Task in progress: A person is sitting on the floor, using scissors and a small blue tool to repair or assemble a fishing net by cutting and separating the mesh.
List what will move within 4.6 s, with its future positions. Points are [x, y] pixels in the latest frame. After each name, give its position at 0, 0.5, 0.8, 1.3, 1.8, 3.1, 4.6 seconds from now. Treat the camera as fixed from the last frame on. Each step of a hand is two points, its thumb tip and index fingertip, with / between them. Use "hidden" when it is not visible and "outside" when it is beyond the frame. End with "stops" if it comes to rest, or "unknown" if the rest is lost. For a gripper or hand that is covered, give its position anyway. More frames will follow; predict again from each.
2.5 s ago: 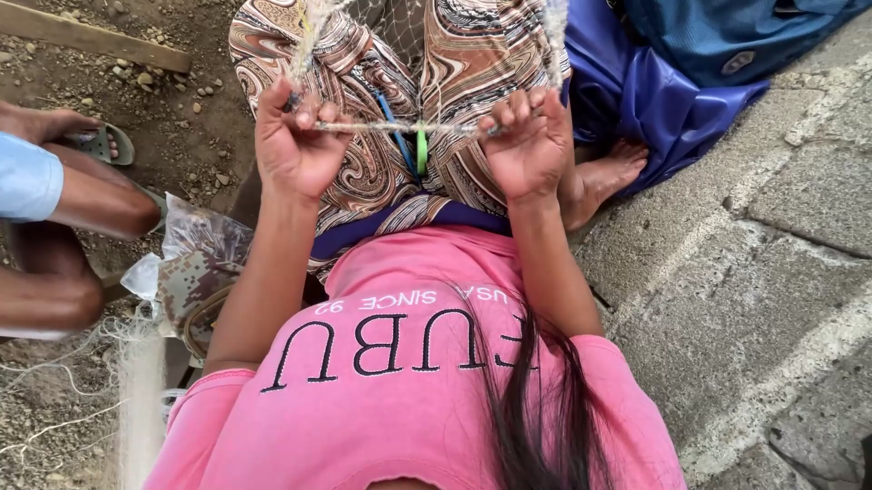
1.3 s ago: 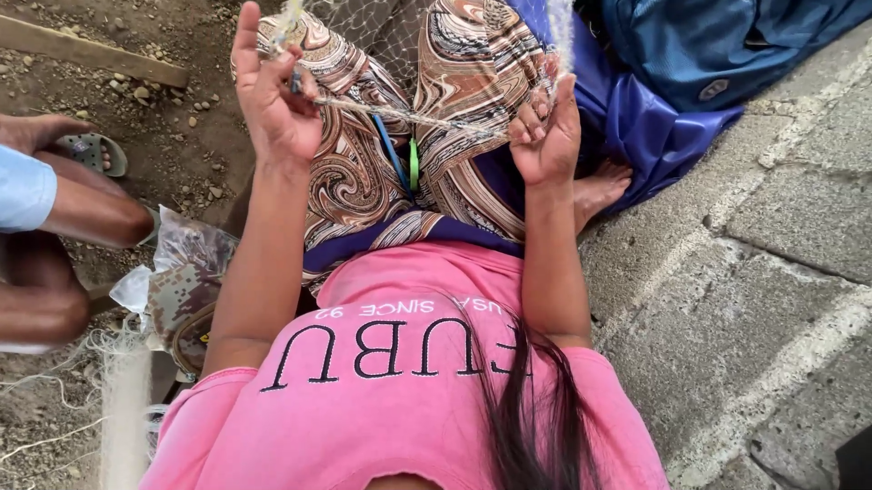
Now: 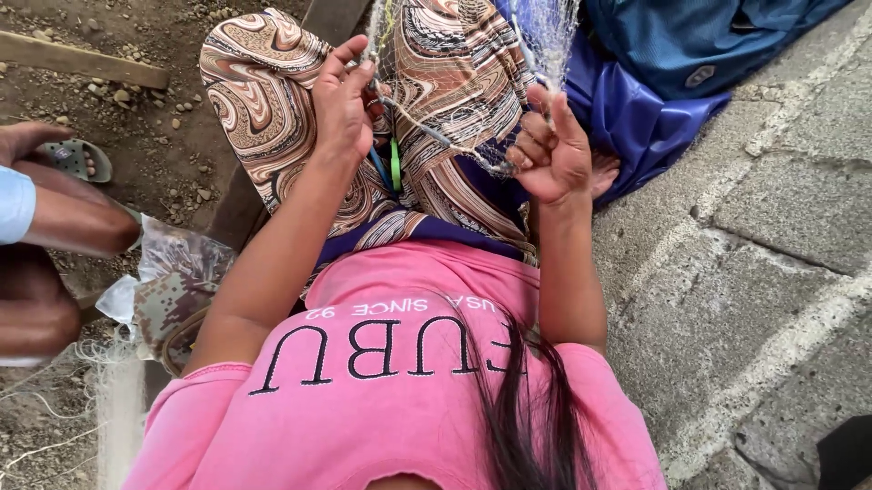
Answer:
white fishing net with weighted rope edge: [463, 95] [499, 82] [533, 81] [546, 90] [553, 83] [561, 87] [571, 86]
green-handled scissors: [395, 165] [395, 165] [395, 165] [395, 165] [387, 162] [445, 111] [477, 86]
left hand: [372, 66]/[365, 44] [396, 79]/[394, 53] [368, 153]/[373, 142] [338, 138]/[352, 143] [378, 161]/[384, 132] [423, 137]/[440, 105] [443, 70]/[438, 85]
right hand: [560, 99]/[531, 92] [609, 99]/[593, 100] [608, 108]/[587, 106] [625, 112]/[604, 112] [620, 104]/[597, 110] [623, 101]/[605, 108] [610, 104]/[587, 110]

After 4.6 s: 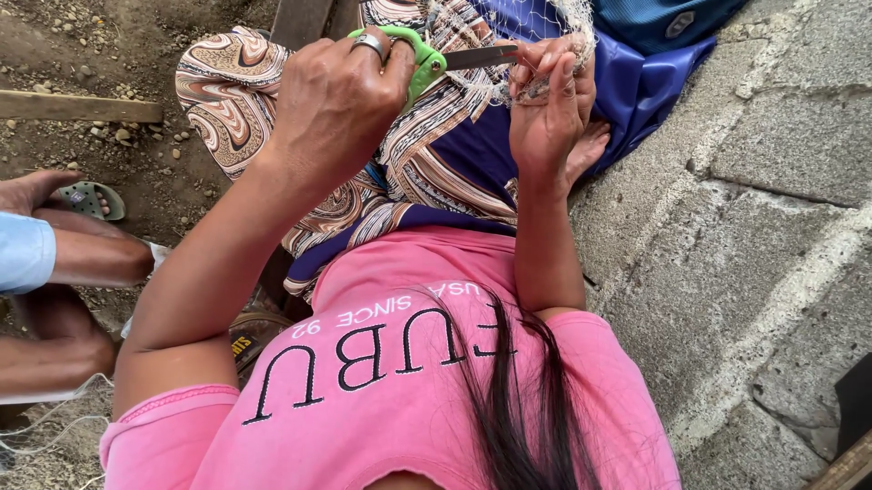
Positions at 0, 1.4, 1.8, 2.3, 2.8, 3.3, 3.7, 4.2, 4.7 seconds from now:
white fishing net with weighted rope edge: [525, 48] [522, 43] [523, 40] [525, 39] [523, 53] [450, 66] [418, 69] [415, 81] [442, 73]
green-handled scissors: [429, 63] [439, 63] [436, 59] [433, 59] [380, 42] [257, 47] [249, 93] [274, 107] [310, 111]
left hand: [391, 52]/[388, 68] [417, 78]/[412, 50] [385, 55]/[392, 58] [375, 64]/[384, 70] [387, 42]/[418, 43] [284, 48]/[287, 22] [275, 93]/[275, 71] [299, 111]/[300, 91] [341, 121]/[345, 101]
right hand: [568, 59]/[545, 70] [572, 56]/[546, 65] [563, 60]/[540, 68] [562, 61]/[545, 70] [589, 48]/[588, 35] [535, 56]/[547, 52] [503, 56]/[507, 49] [517, 49]/[488, 53] [525, 55]/[521, 54]

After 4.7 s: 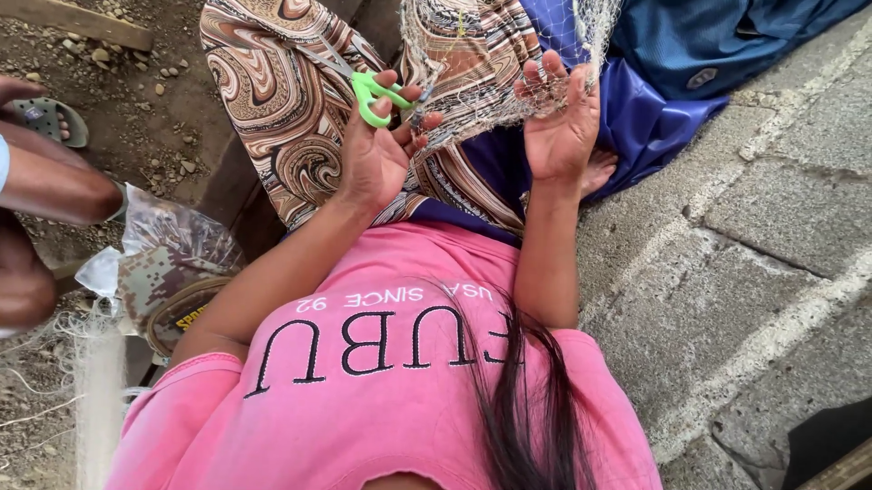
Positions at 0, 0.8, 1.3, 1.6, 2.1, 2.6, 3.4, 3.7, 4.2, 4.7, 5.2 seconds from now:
white fishing net with weighted rope edge: [497, 75] [511, 83] [482, 92] [457, 101] [438, 93] [431, 94] [380, 78] [371, 78] [350, 89] [388, 95] [455, 103]
green-handled scissors: [358, 83] [351, 69] [328, 67] [318, 68] [263, 59] [262, 72] [175, 69] [163, 69] [151, 82] [189, 71] [304, 102]
left hand: [388, 100]/[392, 80] [382, 88]/[387, 61] [345, 76]/[364, 54] [328, 76]/[355, 58] [277, 81]/[294, 44] [281, 98]/[298, 56] [178, 92]/[204, 51] [158, 82]/[193, 61] [142, 82]/[170, 43] [192, 60]/[225, 20] [290, 33]/[323, 29]
right hand: [579, 77]/[575, 75] [595, 92]/[599, 85] [558, 106]/[560, 98] [531, 116]/[534, 109] [528, 117]/[532, 119] [530, 117]/[527, 118] [511, 64]/[505, 70] [503, 55]/[499, 48] [432, 102]/[443, 89] [468, 87]/[424, 79] [495, 109]/[493, 111]

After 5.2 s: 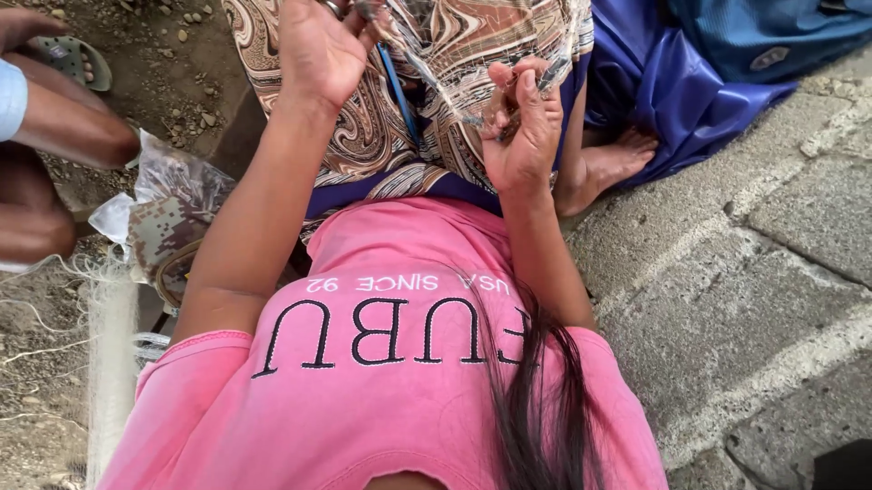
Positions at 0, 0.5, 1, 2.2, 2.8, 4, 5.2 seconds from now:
white fishing net with weighted rope edge: [484, 65] [516, 54] [518, 51] [525, 63] [531, 57] [490, 50] [422, 48]
green-handled scissors: [317, 52] [440, 96] [442, 94] [446, 93] [461, 87] [339, 17] [299, 13]
left hand: outside [425, 110]/[412, 87] [421, 108]/[408, 96] [422, 113]/[413, 94] [454, 96]/[430, 91] [355, 19]/outside [306, 14]/outside
right hand: [528, 74]/[526, 76] [525, 72]/[526, 71] [526, 69]/[518, 75] [554, 84]/[550, 77] [551, 82]/[546, 80] [540, 92]/[570, 61] [448, 70]/[436, 55]

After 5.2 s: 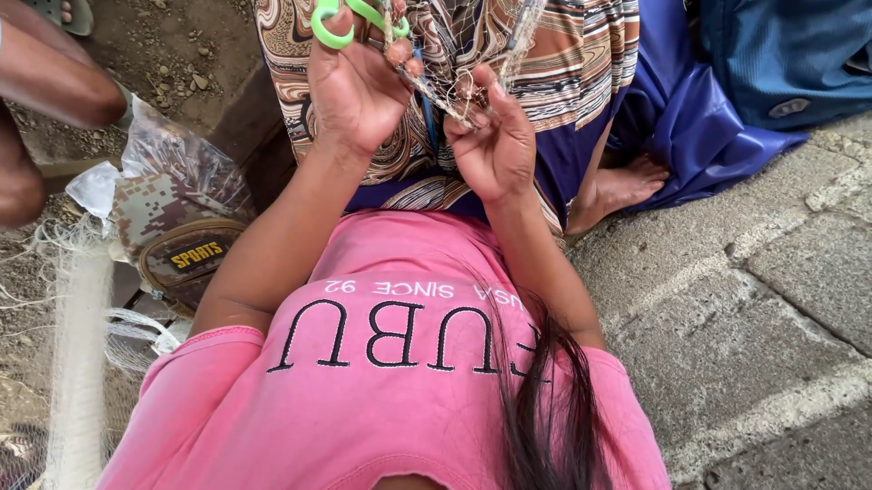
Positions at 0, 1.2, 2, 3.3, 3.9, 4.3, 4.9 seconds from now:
white fishing net with weighted rope edge: [466, 65] [528, 62] [495, 73] [436, 34] [545, 52] [613, 75] [631, 64]
green-handled scissors: [341, 11] [379, 14] [360, 25] [209, 25] outside [487, 119] [535, 184]
left hand: [349, 14]/outside [391, 23]/outside [380, 56]/[402, 8] [236, 65]/outside [376, 0]/outside [462, 122]/[449, 92] [521, 184]/[508, 191]
right hand: [489, 91]/[478, 73] [540, 110]/[580, 106] [506, 125]/[529, 123] outside [655, 105]/[667, 95] [667, 103]/[676, 107] [694, 88]/[703, 88]

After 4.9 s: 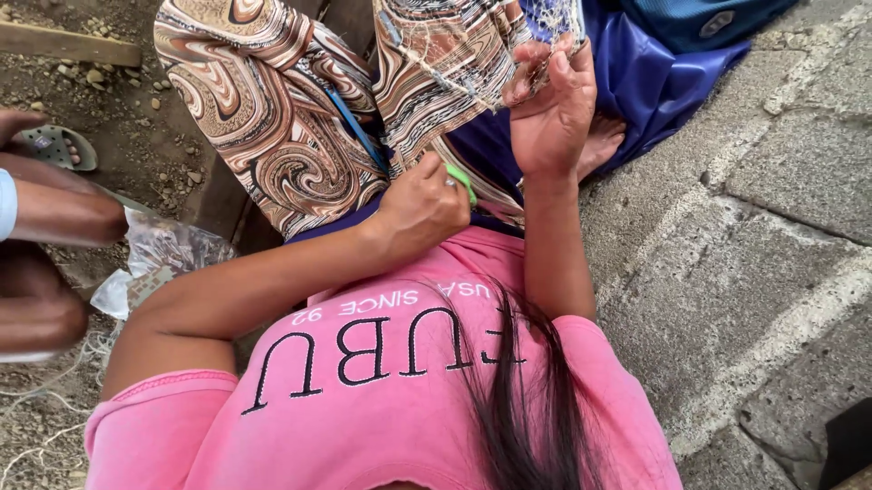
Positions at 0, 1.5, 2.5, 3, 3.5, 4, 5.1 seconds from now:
white fishing net with weighted rope edge: [490, 54] [448, 48] [437, 42] [435, 34] [430, 32] [418, 65] [342, 135]
green-handled scissors: [459, 182] [446, 194] stops
left hand: [451, 185]/[443, 195] [481, 46]/[488, 34] [466, 37]/[458, 21] [465, 10]/outside outside [311, 57]/[300, 19] [116, 155]/[134, 145]
right hand: [552, 56]/[563, 52] [522, 82]/[509, 52] [513, 67]/[529, 41] [509, 66]/[520, 71] [517, 92]/[529, 89] [547, 136]/[538, 140] [567, 136]/[541, 109]

